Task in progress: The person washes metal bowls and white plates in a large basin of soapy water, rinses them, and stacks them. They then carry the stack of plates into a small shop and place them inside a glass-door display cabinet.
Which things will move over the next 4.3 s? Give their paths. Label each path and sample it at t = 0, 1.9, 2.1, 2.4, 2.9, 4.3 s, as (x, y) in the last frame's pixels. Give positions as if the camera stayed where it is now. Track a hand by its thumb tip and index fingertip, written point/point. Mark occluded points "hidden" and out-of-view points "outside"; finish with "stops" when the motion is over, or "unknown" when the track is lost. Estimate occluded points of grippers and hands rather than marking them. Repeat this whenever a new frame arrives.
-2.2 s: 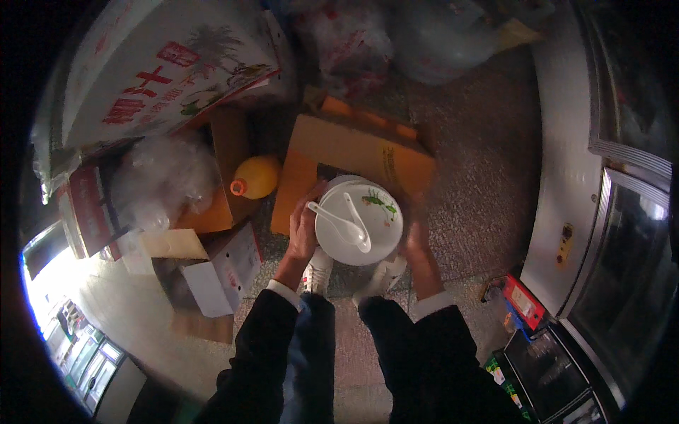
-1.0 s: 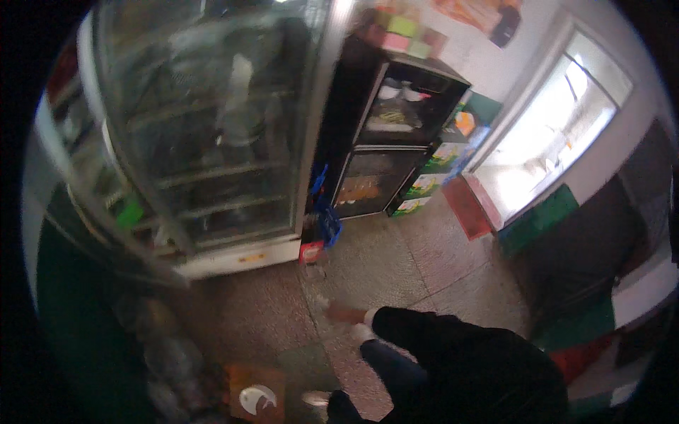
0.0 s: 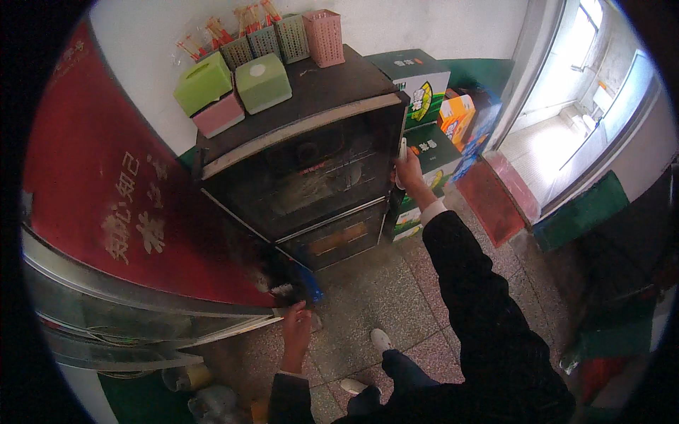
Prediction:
black sterilizer cabinet upper door: (310, 173) (347, 221) (333, 178) stops
display cabinet right glass door: (117, 313) (117, 313) (117, 313) (117, 313) (117, 313) (290, 381)
left hand: (309, 316)/(305, 305) (380, 309)/(367, 291) (384, 314)/(369, 291) (309, 397)/(298, 389) outside outside
right hand: (395, 157)/(396, 153) (425, 235)/(418, 232) (442, 312)/(437, 310) (351, 342)/(352, 341) (146, 349)/(140, 327) outside

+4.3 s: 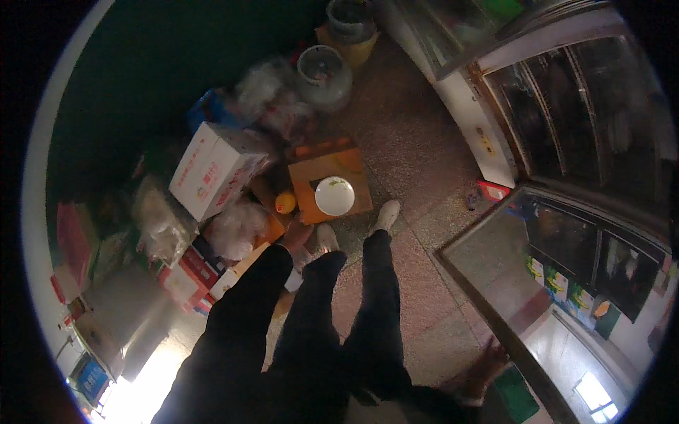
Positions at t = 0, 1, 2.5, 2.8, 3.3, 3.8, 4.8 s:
white plate with green leaf print: (334, 196) (328, 199) (510, 194) (606, 164) (633, 134) (626, 117) hidden
display cabinet right glass door: (557, 302) (634, 282) stops
left hand: (311, 229)/(307, 218) (321, 203)/(312, 191) (458, 193)/(455, 166) (488, 183)/(489, 164) (458, 202)/(455, 193) (465, 169)/(458, 164) (423, 201)/(417, 192)
right hand: (509, 345)/(514, 337) (329, 201)/(344, 190) (509, 207)/(496, 192) (610, 178)/(599, 165) (620, 138)/(634, 141) (623, 132)/(633, 139) (596, 145)/(603, 138)

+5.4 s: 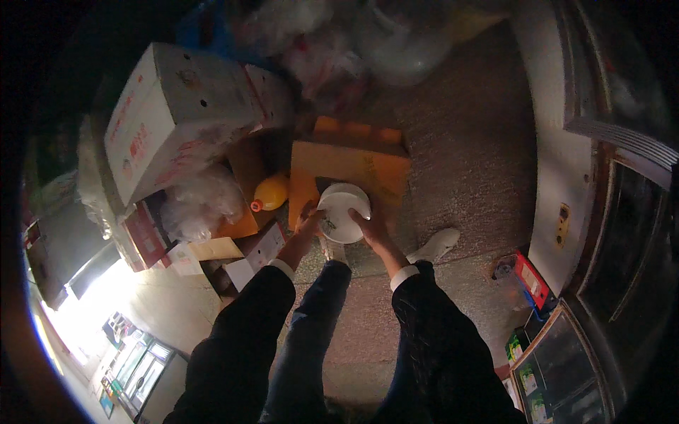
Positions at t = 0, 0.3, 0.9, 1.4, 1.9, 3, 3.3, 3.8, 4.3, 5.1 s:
white ceramic bowl: (344, 213) (324, 215) (448, 322) hidden hidden hidden hidden hidden hidden hidden
left hand: (323, 211)/(316, 198) (316, 217)/(311, 201) (410, 339)/(433, 295) (556, 398)/(576, 358) (547, 391)/(558, 350) (520, 413)/(539, 387) outside outside outside outside
right hand: (348, 209)/(359, 191) (341, 211)/(358, 190) (485, 350)/(469, 312) unknown

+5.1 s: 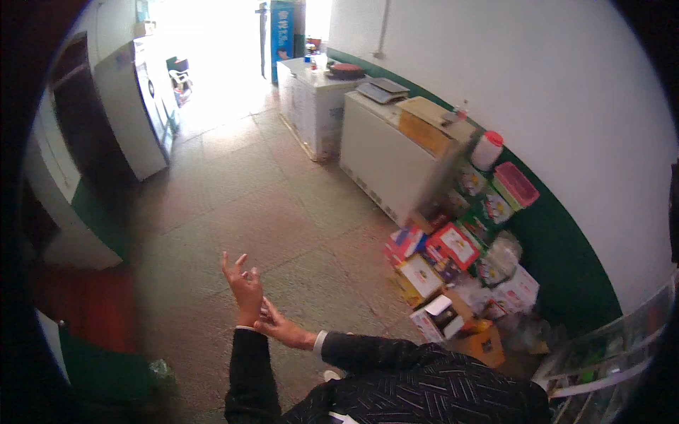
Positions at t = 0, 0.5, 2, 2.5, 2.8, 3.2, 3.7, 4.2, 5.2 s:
left hand: (256, 270)/(248, 257) (233, 188)/(232, 179) (233, 77)/(232, 75) (225, 66)/(225, 63) (229, 67)/(230, 65) (208, 96)/(208, 99) (205, 94)/(205, 93) (229, 52)/(230, 51) (218, 43)/(218, 44)
right hand: (257, 322)/(260, 303) (219, 199)/(214, 209) (222, 77)/(219, 83) (222, 67)/(216, 74) (230, 67)/(224, 73) (242, 78)/(245, 79) (253, 79)/(254, 81) (239, 61)/(242, 62) (216, 43)/(215, 45)

